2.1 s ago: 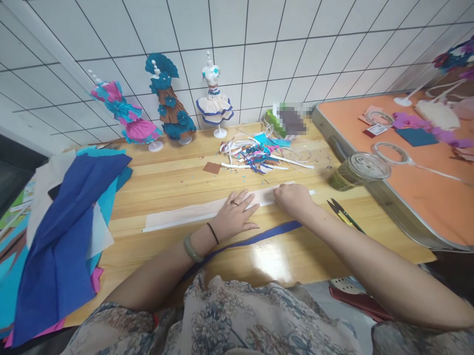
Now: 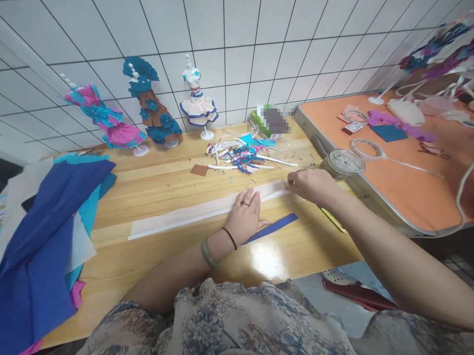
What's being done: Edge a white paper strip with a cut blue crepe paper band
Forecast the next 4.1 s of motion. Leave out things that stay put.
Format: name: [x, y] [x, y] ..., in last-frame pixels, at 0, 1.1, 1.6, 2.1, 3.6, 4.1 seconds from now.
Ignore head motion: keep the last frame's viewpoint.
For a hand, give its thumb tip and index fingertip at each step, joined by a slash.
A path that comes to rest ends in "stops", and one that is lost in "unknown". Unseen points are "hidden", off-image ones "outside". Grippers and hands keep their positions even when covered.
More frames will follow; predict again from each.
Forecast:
roll of double-sided tape: hidden [319, 181] [317, 183] [316, 183] [310, 191] [310, 193]
left hand: [269, 222]/[261, 201] [268, 221]/[261, 200] [268, 220]/[261, 200] [275, 221]/[269, 200] [277, 225]/[274, 198] [224, 243]/[222, 214]
right hand: [289, 187]/[294, 187] [295, 188]/[295, 191] [295, 191]/[294, 194] [296, 190]/[294, 194] [294, 206]/[289, 196] [271, 219]/[269, 204]

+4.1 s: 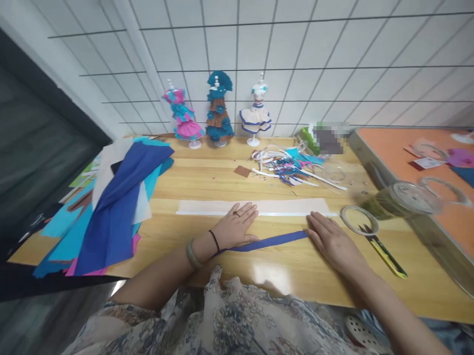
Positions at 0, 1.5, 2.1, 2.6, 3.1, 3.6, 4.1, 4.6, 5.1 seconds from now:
white tape backing strip: [261, 214] [261, 214] [261, 214] [261, 214] [261, 214] [250, 213] stops
left hand: [259, 241]/[259, 214] [183, 236]/[182, 214] [173, 228]/[171, 212] [177, 233]/[178, 213] [176, 226]/[176, 214] [218, 206]/[213, 202] [231, 206]/[231, 207] [227, 204]/[233, 196] [222, 207]/[225, 197]
right hand: [309, 233]/[308, 218] [207, 240]/[204, 222] [177, 239]/[178, 219] [194, 237]/[193, 218] [311, 230]/[313, 214] [276, 204]/[273, 200] [248, 211]/[249, 209] [265, 203]/[267, 201] [258, 217]/[252, 208]

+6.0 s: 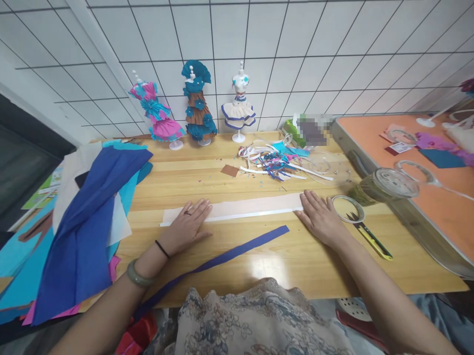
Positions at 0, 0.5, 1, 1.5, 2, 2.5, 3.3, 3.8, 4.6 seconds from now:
right hand: [297, 213]/[298, 194] [298, 221]/[299, 202] [229, 248]/[221, 222] [219, 250]/[211, 225] [245, 243]/[238, 218] [201, 252]/[194, 229] [165, 225]/[164, 227] [159, 224]/[166, 224] [159, 225]/[167, 223]

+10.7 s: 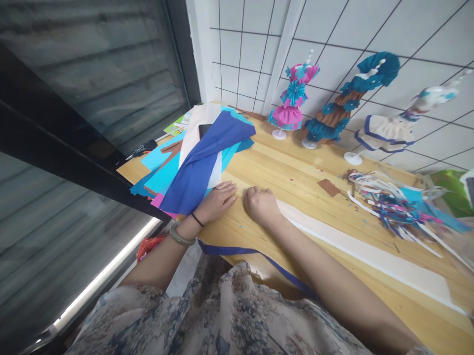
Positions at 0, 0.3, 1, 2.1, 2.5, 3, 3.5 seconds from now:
white tape backing strip: [330, 244] [329, 240] [357, 254] [365, 256] [341, 240] [363, 257] [351, 251]
left hand: [236, 198]/[240, 189] [235, 198]/[240, 189] [236, 201]/[240, 188] [257, 218]/[261, 208] [264, 218]/[270, 209] [283, 227]/[291, 219] [263, 264]/[257, 250]
right hand: [248, 196]/[250, 197] [256, 199]/[258, 200] [297, 223]/[294, 224] [293, 218]/[287, 214] [348, 243]/[335, 232] [384, 274]/[368, 258] [360, 307]/[346, 288]

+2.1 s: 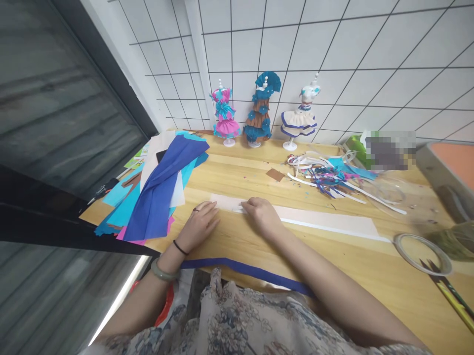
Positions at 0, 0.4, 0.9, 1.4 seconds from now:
white tape backing strip: [293, 222] [283, 216] [305, 224] [300, 222]
left hand: [217, 220]/[220, 211] [224, 218]/[228, 209] [240, 221]/[245, 212] [226, 260]/[221, 249]
right hand: [247, 210]/[244, 208] [293, 216]/[285, 211] [324, 232]/[314, 223] [301, 265]/[290, 254]

